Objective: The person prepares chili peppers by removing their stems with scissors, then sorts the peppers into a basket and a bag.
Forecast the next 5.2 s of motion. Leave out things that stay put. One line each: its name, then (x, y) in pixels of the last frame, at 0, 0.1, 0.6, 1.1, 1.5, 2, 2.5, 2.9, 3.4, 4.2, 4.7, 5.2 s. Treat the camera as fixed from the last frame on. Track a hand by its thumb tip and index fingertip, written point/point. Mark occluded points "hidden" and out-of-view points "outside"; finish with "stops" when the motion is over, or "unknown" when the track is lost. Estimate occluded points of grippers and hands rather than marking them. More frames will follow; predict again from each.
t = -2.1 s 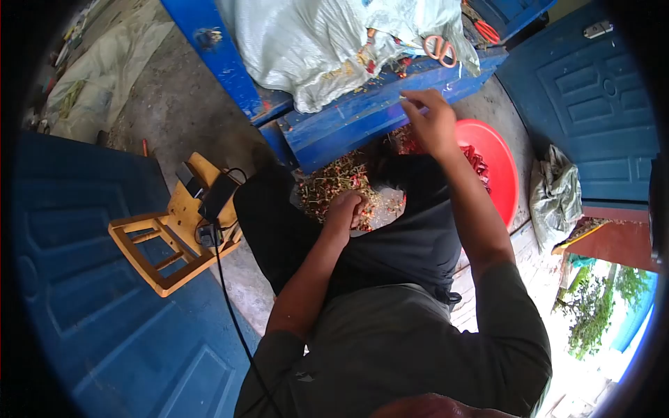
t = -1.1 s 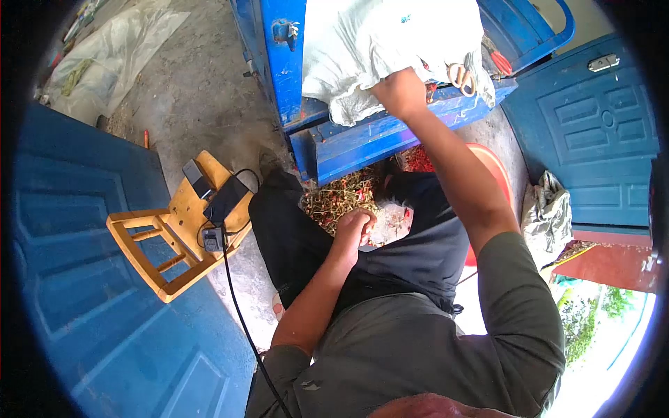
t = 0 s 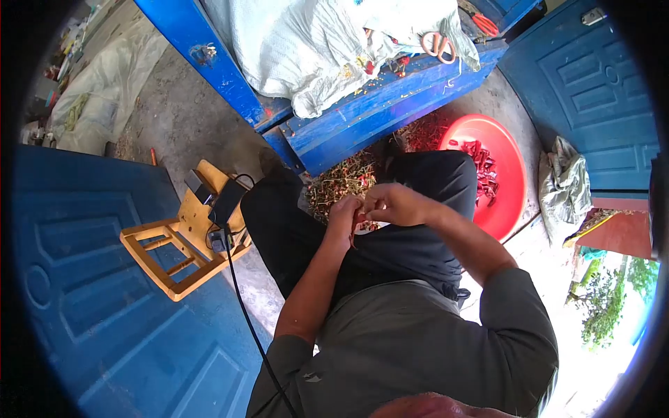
dried red chili pepper: (355, 226) (353, 228) (356, 209) (351, 205) (352, 204) (355, 194) (359, 198) (369, 190) (370, 192) (353, 195) (422, 151) hidden
left hand: (356, 200)/(362, 205) (354, 201)/(360, 206) (352, 191)/(361, 192) (345, 195)/(353, 196) (346, 194)/(354, 197) (356, 200)/(359, 197) (362, 204)/(366, 203) (370, 197)/(374, 196) (368, 200)/(374, 195) (347, 191)/(355, 192) (361, 202)/(367, 199) (360, 202)/(364, 201)
right hand: (371, 217)/(371, 212) (361, 214)/(359, 213) (362, 200)/(366, 198) (357, 198)/(359, 196) (355, 200)/(360, 192) (363, 188)/(358, 186) (361, 193)/(365, 198) (373, 176)/(375, 185) (376, 176)/(385, 183) (383, 189)/(380, 173) (438, 153)/(436, 148) (403, 54)/(409, 50)

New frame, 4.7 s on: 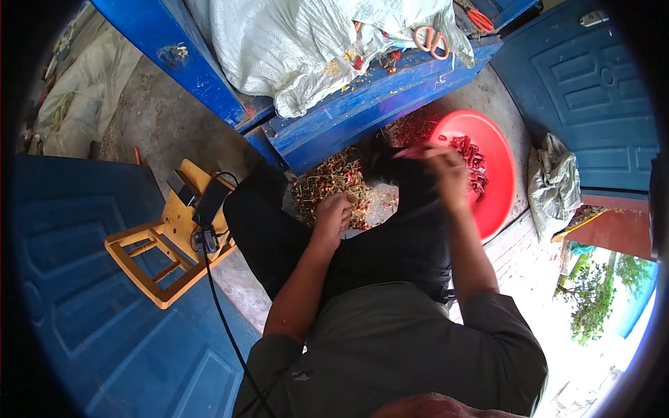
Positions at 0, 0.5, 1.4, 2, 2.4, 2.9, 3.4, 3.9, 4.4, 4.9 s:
curved dark red chili pepper: hidden hidden (369, 57) (361, 71) (367, 59) (388, 79) (402, 114) (377, 154) (375, 183) (363, 196)
right hand: (429, 155)/(427, 149) (395, 49)/(401, 44) (366, 74)/(370, 79) (355, 55)/(363, 54) (365, 62)/(366, 55) (392, 74)/(387, 56) (410, 89)/(400, 84) (390, 142)/(382, 138) (377, 171)/(372, 175) (370, 176)/(361, 177)

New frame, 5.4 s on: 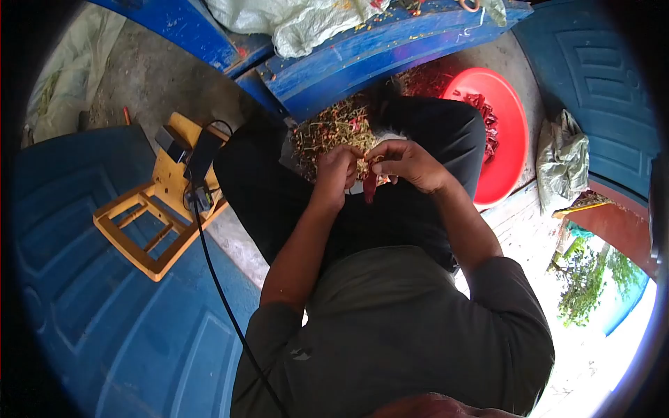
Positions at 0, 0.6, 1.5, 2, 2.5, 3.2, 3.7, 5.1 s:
pink-handled scissors: (467, 3) (467, 3) (467, 3) outside (479, 46) (401, 172) (401, 165) (392, 161)
curved dark red chili pepper: (369, 184) (338, 197) (356, 164) (354, 156) stops
left hand: (351, 154)/(358, 155) (339, 147)/(348, 147) (349, 155)/(359, 153) (349, 153)/(358, 149) (347, 151)/(357, 148) (351, 157)/(361, 155) stops
right hand: (377, 165)/(371, 159) (350, 182)/(347, 172) (364, 156)/(362, 146) outside (473, 45)/(466, 49) (412, 192)/(416, 161) (418, 177)/(418, 153) (413, 173)/(412, 149)

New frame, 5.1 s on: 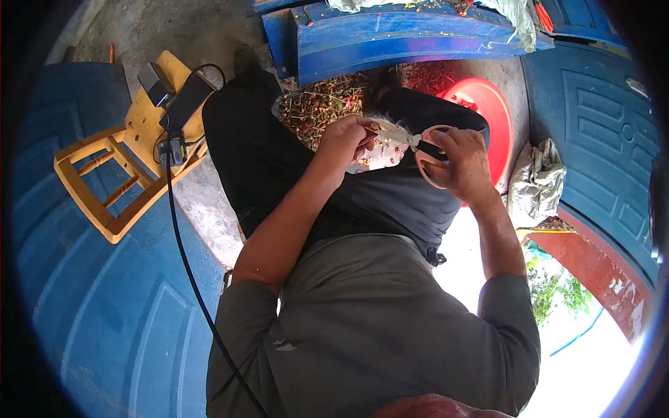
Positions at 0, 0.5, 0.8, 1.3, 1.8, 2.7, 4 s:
pink-handled scissors: (417, 143) (414, 151) (410, 154) (407, 151) (433, 142) (500, 2) (500, 2)
right hand: (427, 161)/(432, 137) (421, 170)/(427, 158) (409, 181)/(418, 151) (406, 176)/(414, 148) (430, 154)/(427, 153) (479, 46)/(475, 44) outside

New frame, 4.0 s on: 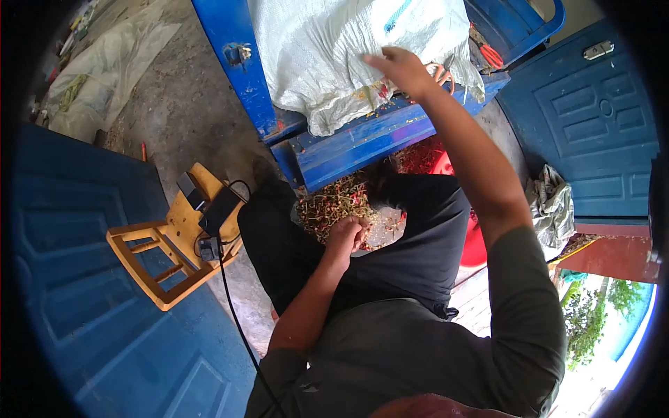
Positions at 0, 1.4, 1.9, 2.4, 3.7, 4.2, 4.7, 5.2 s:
broad red chili pepper: hidden (386, 73) (377, 82) (402, 124) (364, 208) (359, 210) (368, 233) (363, 235)
left hand: (359, 227)/(366, 227) (358, 229)/(363, 230) (358, 228)/(364, 229) (356, 227)/(363, 229) (361, 230)/(366, 230) (361, 226)/(363, 229) (373, 242)/(375, 243) (366, 238)/(372, 237)
right hand: (370, 61)/(382, 58) (389, 48)/(380, 48) (373, 88)/(381, 82) (423, 127)/(419, 126) (365, 195)/(369, 197) (362, 199)/(354, 197) (364, 223)/(364, 226) (367, 224)/(364, 215)

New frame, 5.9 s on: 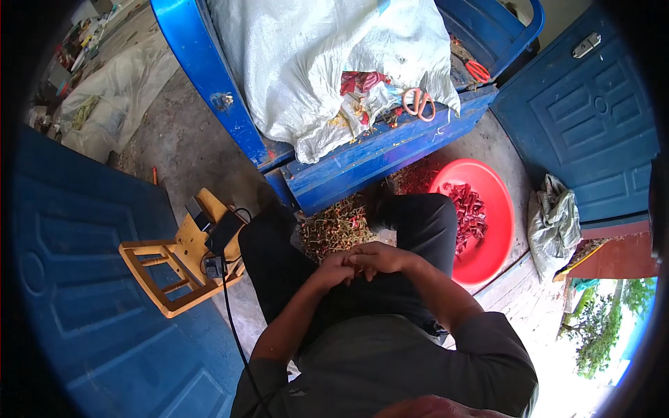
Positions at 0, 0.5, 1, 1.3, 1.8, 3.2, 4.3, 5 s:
broad red chili pepper: (358, 269) (346, 251) (346, 247) (349, 245) (350, 246) (344, 233) stops
left hand: (357, 269)/(359, 265) (347, 248)/(352, 248) (343, 245)/(350, 242) (347, 241)/(353, 240) (348, 244)/(352, 243) (339, 234)/(343, 231) stops
right hand: (354, 257)/(349, 262) (349, 243)/(347, 241) (351, 239)/(353, 245) (356, 235)/(361, 235) (353, 234)/(358, 241) (364, 234)/(367, 216) (356, 233)/(350, 228) (354, 234)/(350, 229)

